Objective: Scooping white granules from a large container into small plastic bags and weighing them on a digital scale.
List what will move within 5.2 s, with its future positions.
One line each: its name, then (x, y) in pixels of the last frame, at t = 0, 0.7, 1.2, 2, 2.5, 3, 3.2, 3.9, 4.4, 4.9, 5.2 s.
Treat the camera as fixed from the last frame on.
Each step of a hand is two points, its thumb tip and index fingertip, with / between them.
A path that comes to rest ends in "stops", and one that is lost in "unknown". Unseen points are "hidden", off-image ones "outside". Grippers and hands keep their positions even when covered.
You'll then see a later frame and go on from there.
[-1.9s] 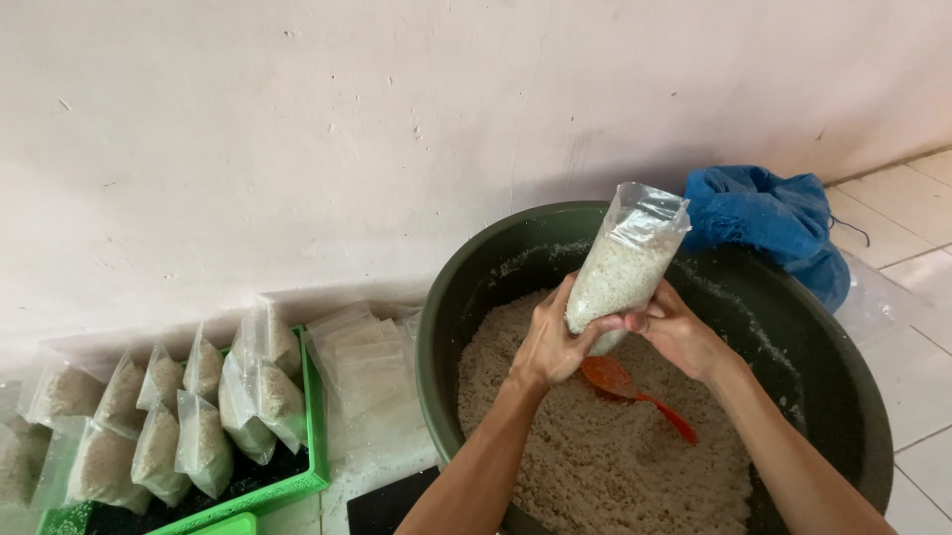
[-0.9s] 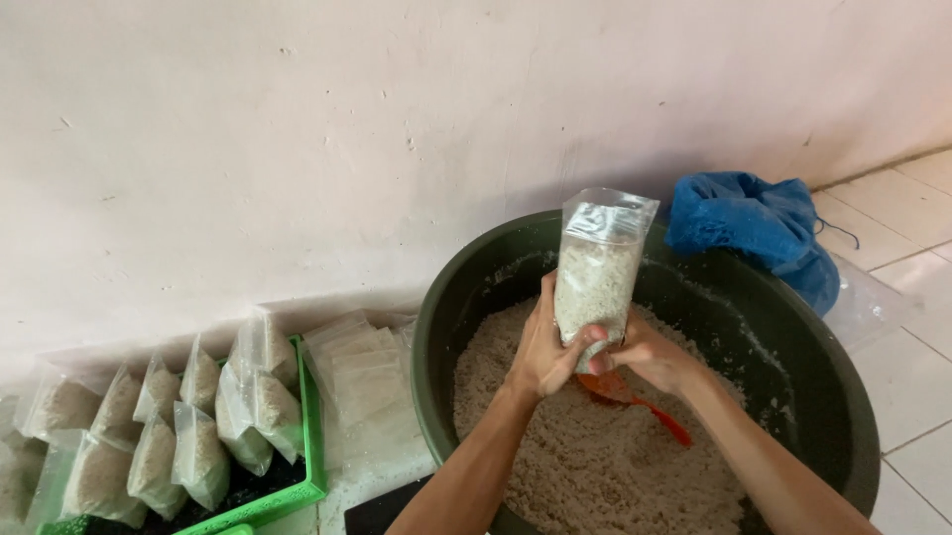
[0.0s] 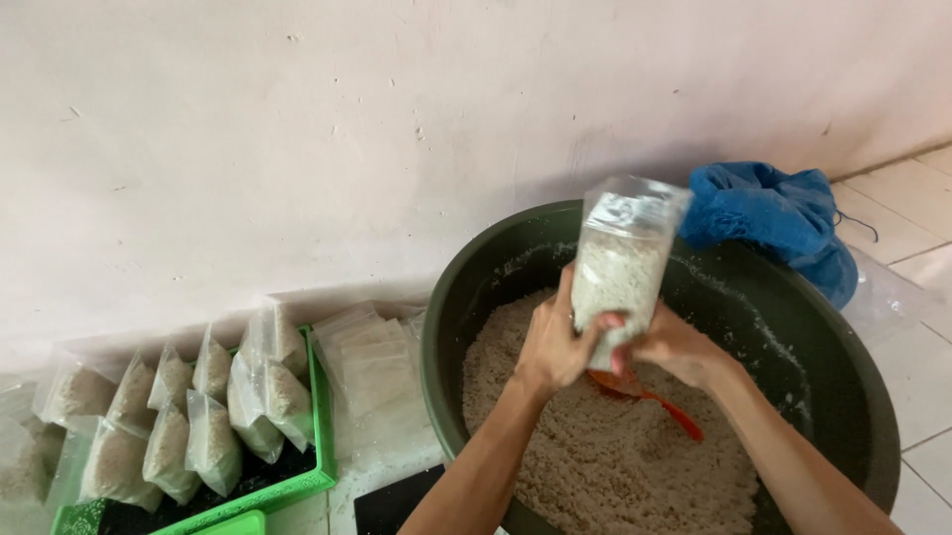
clear zip bag of white granules: (622, 269) (623, 291) (595, 333) (554, 344) (575, 309) (579, 305) (569, 303) (546, 288) (557, 294) (581, 301) (585, 309)
orange plastic scoop: (638, 392) (638, 392) (638, 392) (638, 392) (638, 392) (638, 392) (638, 392) (624, 375) (602, 375) (683, 304) (721, 225)
left hand: (634, 319)/(599, 266) (643, 346)/(606, 286) (577, 360)/(566, 326) (512, 314)/(507, 302) (564, 345)/(528, 298) (596, 387)/(544, 296) (586, 378)/(530, 295) (573, 362)/(504, 289) (574, 362)/(513, 290) (578, 368)/(541, 308) (582, 380)/(549, 318)
right hand: (601, 369)/(604, 281) (592, 379)/(594, 302) (575, 375)/(579, 316) (540, 398)/(554, 336) (550, 361)/(563, 306) (599, 335)/(596, 313) (656, 413)/(657, 404) (640, 377)/(665, 376) (638, 368)/(651, 376) (731, 296)/(757, 337) (791, 223)/(815, 272)

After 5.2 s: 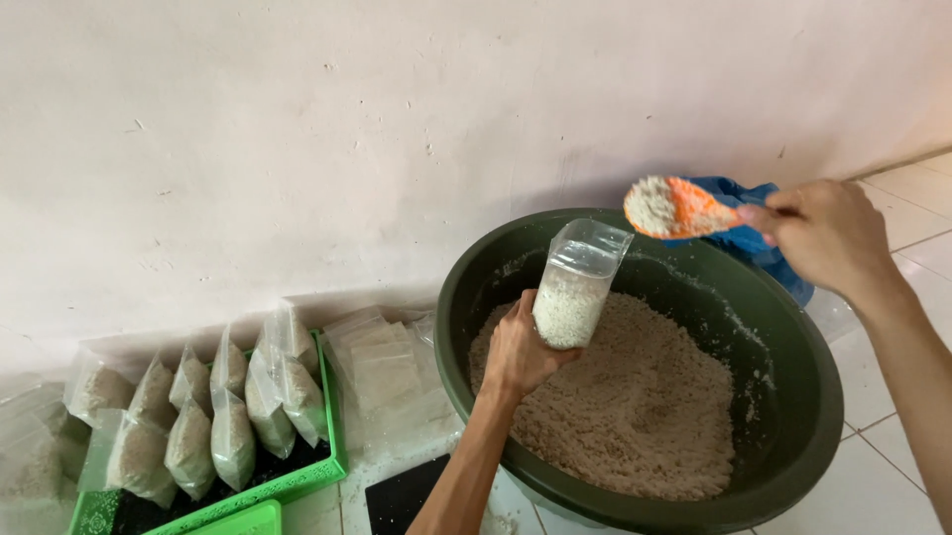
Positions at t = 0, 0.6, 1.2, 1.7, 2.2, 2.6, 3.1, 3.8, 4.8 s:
clear zip bag of white granules: (576, 288) (579, 287) (578, 287) (578, 297) (578, 295) (583, 300) (478, 339) (389, 472) (400, 508)
orange plastic scoop: (687, 211) (647, 205) (655, 221) (622, 387) stops
left hand: (575, 350)/(544, 298) (579, 355)/(549, 299) (587, 354)/(551, 296) (607, 369)/(559, 280) (606, 341)/(541, 275) (619, 343)/(545, 283) (427, 394)/(413, 317) (347, 521)/(357, 493) outside/(366, 517)
right hand: (744, 208)/(765, 249) (703, 201)/(721, 224) (692, 244)/(703, 263) (583, 408)/(580, 314) (572, 361)/(571, 320) (554, 364)/(559, 311) (442, 444)/(457, 348) (404, 526)/(384, 488) outside/(404, 512)

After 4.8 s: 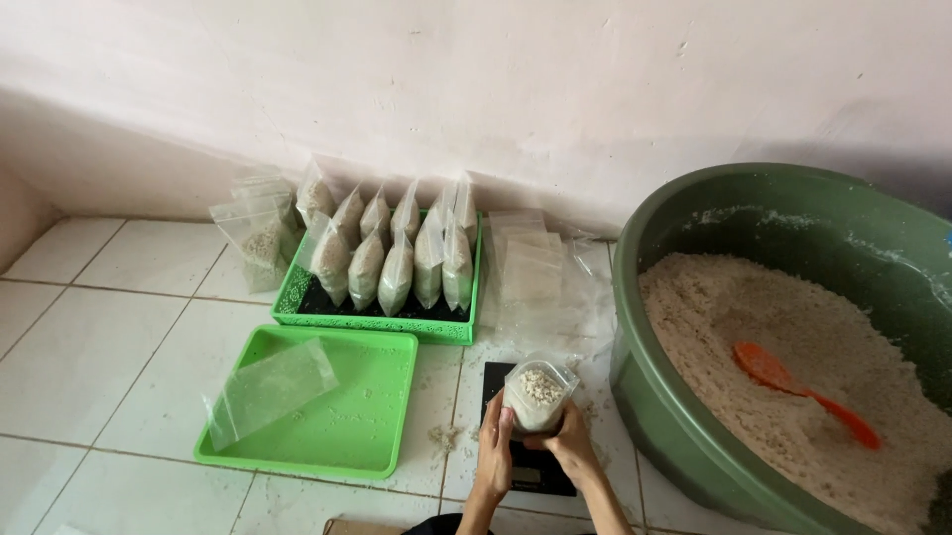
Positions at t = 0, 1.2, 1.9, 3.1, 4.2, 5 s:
left hand: (508, 411)/(512, 389) (477, 399)/(494, 390) (483, 403)/(497, 396) (487, 402)/(493, 391) (918, 301)/(827, 280) (538, 372)/(581, 329)
right hand: (533, 445)/(536, 403) (574, 450)/(564, 395) (573, 451)/(565, 404) (577, 446)/(575, 392) outside (603, 428)/(580, 392)

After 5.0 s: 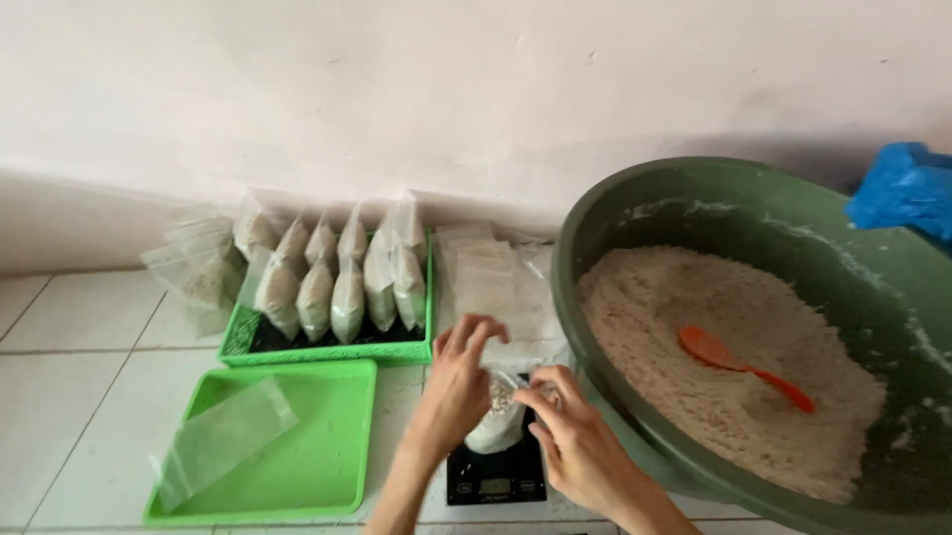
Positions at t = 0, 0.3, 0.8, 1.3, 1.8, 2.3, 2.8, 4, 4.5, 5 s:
left hand: (475, 381)/(509, 335) (489, 438)/(487, 370) (481, 420)/(477, 391) (465, 416)/(455, 402) (455, 407)/(454, 409) (473, 422)/(474, 405) (470, 405)/(467, 401) (477, 404)/(479, 397) (477, 412)/(478, 405) (446, 416)/(442, 413)
right hand: (542, 428)/(515, 397) (501, 438)/(499, 359) (507, 418)/(493, 391) (519, 409)/(513, 404) (521, 405)/(512, 402) (523, 416)/(498, 400) (524, 405)/(502, 399) (511, 405)/(494, 405) (530, 411)/(518, 403) (526, 402)/(516, 399)

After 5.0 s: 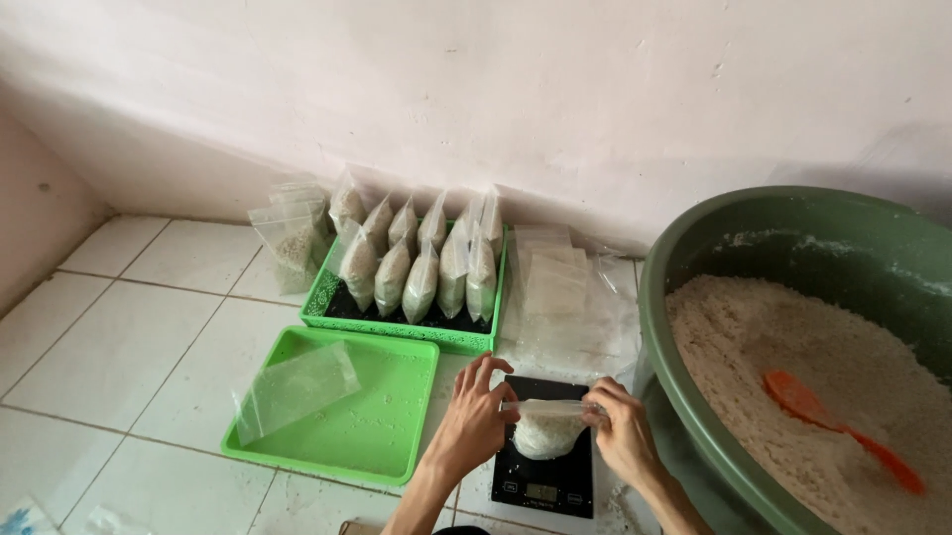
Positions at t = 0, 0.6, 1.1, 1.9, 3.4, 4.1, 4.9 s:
left hand: (512, 415)/(508, 410) (523, 418)/(520, 416) (523, 417)/(523, 410) (528, 419)/(525, 415) (541, 427)/(539, 421) (521, 420)/(516, 417) (549, 473)/(532, 404)

